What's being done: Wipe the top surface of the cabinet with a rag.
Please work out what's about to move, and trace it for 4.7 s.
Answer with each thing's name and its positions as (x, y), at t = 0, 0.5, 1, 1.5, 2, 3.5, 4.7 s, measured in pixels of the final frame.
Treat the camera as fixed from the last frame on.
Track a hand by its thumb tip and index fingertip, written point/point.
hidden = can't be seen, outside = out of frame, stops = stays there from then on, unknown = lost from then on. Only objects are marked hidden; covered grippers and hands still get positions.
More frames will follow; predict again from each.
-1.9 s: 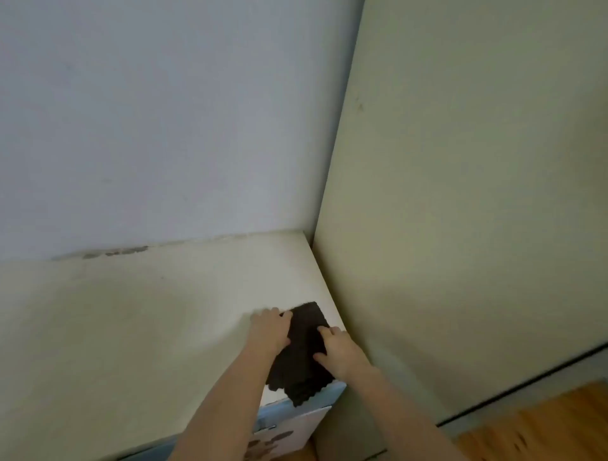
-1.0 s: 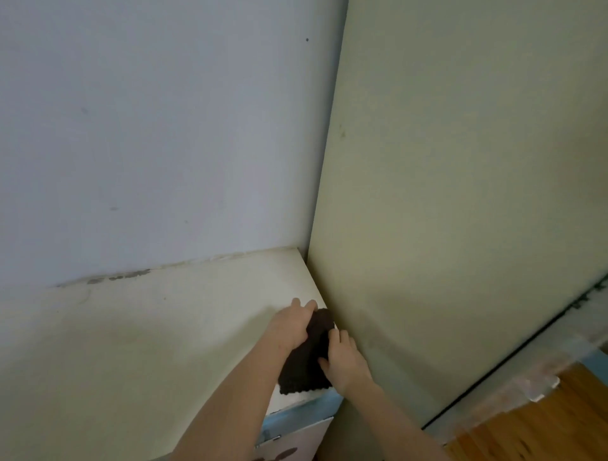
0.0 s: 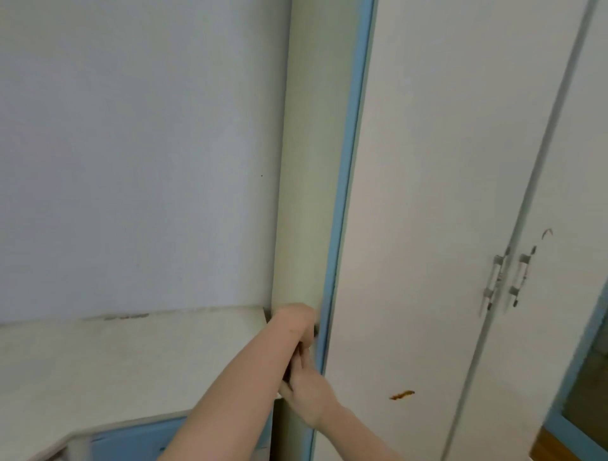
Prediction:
dark brown rag: (296, 356) (402, 314) (475, 114) (513, 30) outside outside outside
left hand: (305, 343)/(301, 331) (435, 293)/(440, 280) (496, 58)/(531, 24) outside outside outside outside
right hand: (265, 374)/(291, 339) (374, 312)/(405, 285) (436, 121)/(493, 82) (462, 31)/outside outside outside outside

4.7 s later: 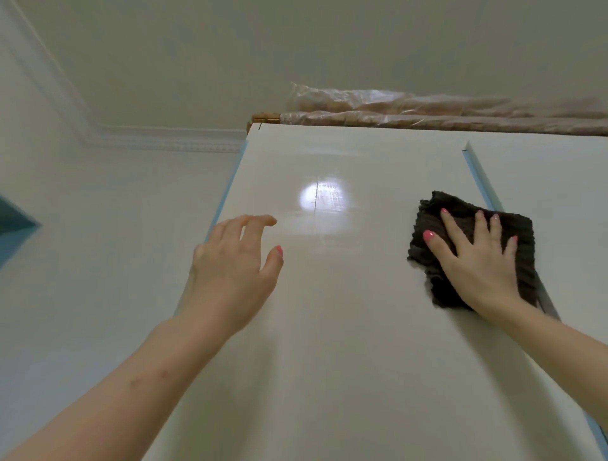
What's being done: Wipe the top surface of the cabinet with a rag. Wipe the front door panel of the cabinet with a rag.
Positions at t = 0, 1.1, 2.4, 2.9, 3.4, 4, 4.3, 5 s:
dark brown rag: (474, 253) (254, 290) (448, 362) (243, 338) (253, 429) (525, 417) outside outside
left hand: (277, 240)/(274, 211) (235, 269)/(252, 251) (233, 311)/(245, 287) (192, 300)/(209, 278) (232, 342)/(248, 319) (239, 398)/(259, 368) (215, 435)/(238, 402) outside/(129, 450)
right hand: (422, 233)/(442, 208) (210, 305)/(217, 249) (393, 335)/(422, 289) (196, 329)/(217, 278) (206, 413)/(222, 356) (487, 398)/(487, 344) outside outside/(126, 449)

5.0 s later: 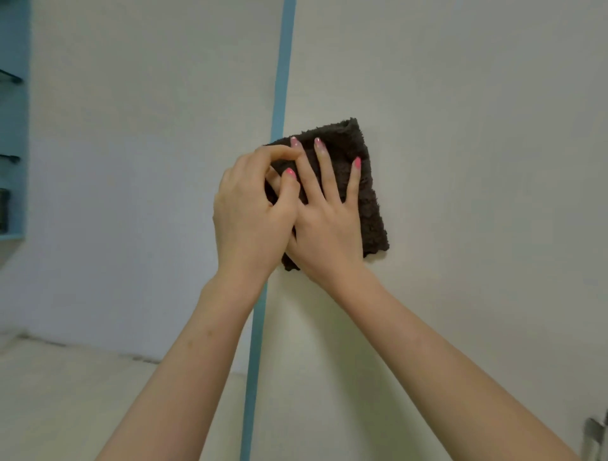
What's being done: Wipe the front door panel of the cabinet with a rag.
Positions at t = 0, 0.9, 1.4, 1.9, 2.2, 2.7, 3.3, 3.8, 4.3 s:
dark brown rag: (326, 195) (416, 239) (465, 297) (539, 356) outside (597, 334) outside (451, 378) (399, 388)
left hand: (288, 169)/(301, 150) (324, 251)/(329, 216) (379, 266)/(380, 227) (424, 293)/(418, 254) (446, 300)/(435, 259) (476, 333)/(453, 289) (438, 345)/(422, 312) (380, 358)/(374, 324) (320, 372)/(317, 343)
right hand: (277, 199)/(276, 166) (385, 239)/(379, 200) (458, 298)/(420, 287) (533, 366)/(486, 365) (594, 287)/(575, 252) (586, 351)/(538, 330) outside (413, 384)/(410, 345) (396, 394)/(355, 373)

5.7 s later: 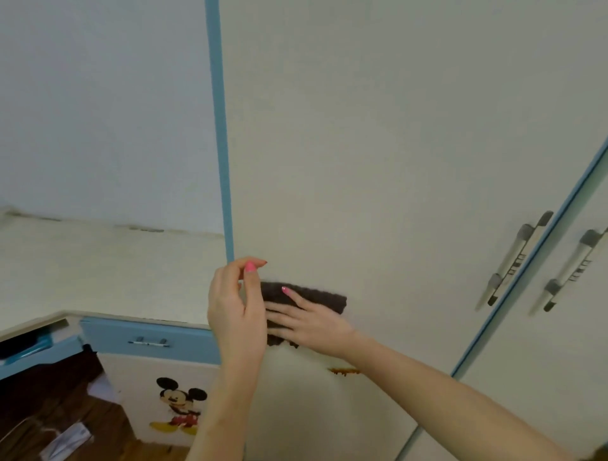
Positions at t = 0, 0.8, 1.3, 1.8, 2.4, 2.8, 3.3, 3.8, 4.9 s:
dark brown rag: (293, 312) (377, 309) (439, 353) (433, 334) (425, 332) (369, 381) (344, 370) (353, 319) (276, 363)
left hand: (248, 268)/(263, 262) (287, 292)/(304, 285) (315, 294)/(331, 288) (332, 303)/(344, 299) (330, 324)/(342, 320) (307, 343)/(318, 337) (293, 353)/(306, 348) (282, 345)/(296, 341) (245, 362)/(259, 372)
right hand: (294, 320)/(264, 310) (379, 311)/(347, 308) (453, 363)/(405, 352) (428, 342)/(399, 332) (408, 339)/(392, 325) (366, 390)/(342, 382) (334, 383)/(316, 370) (333, 330)/(319, 319) (269, 379)/(247, 372)

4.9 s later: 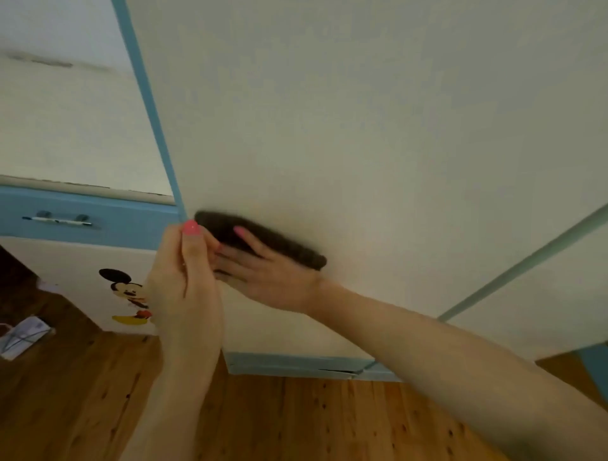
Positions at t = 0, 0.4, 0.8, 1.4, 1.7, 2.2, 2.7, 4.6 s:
dark brown rag: (255, 243) (277, 262) (259, 288) (336, 279) (354, 319) (392, 311) (381, 336) (266, 342)
left hand: (189, 226)/(219, 245) (191, 245)/(220, 262) (208, 286)/(231, 295) (283, 286)/(306, 297) (303, 297)/(319, 307) (337, 289)/(351, 300) (309, 324)/(323, 331) (234, 326)/(248, 333)
right hand: (245, 265)/(207, 254) (270, 271)/(235, 265) (253, 300)/(221, 294) (328, 295)/(302, 286) (363, 324)/(335, 325) (384, 317)/(363, 313) (378, 345)/(361, 338) (268, 359)/(252, 354)

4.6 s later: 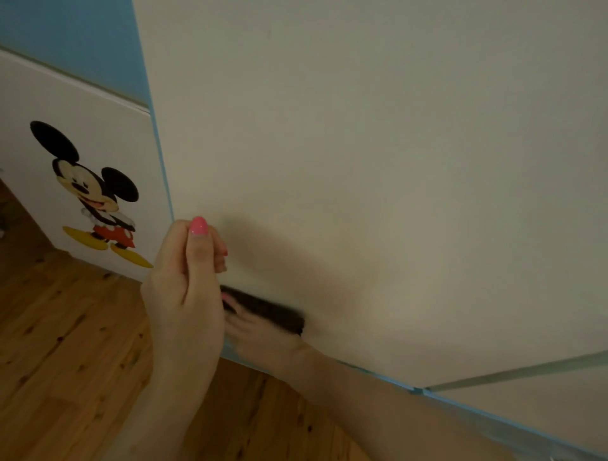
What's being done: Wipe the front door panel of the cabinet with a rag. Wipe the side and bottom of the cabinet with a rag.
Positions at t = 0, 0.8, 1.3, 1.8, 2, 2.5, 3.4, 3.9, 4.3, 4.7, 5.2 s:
dark brown rag: (257, 311) (371, 348) (447, 372) outside hidden hidden hidden hidden hidden hidden hidden
left hand: (198, 225)/(227, 256) (217, 205)/(253, 243) (477, 14)/(503, 132) unknown

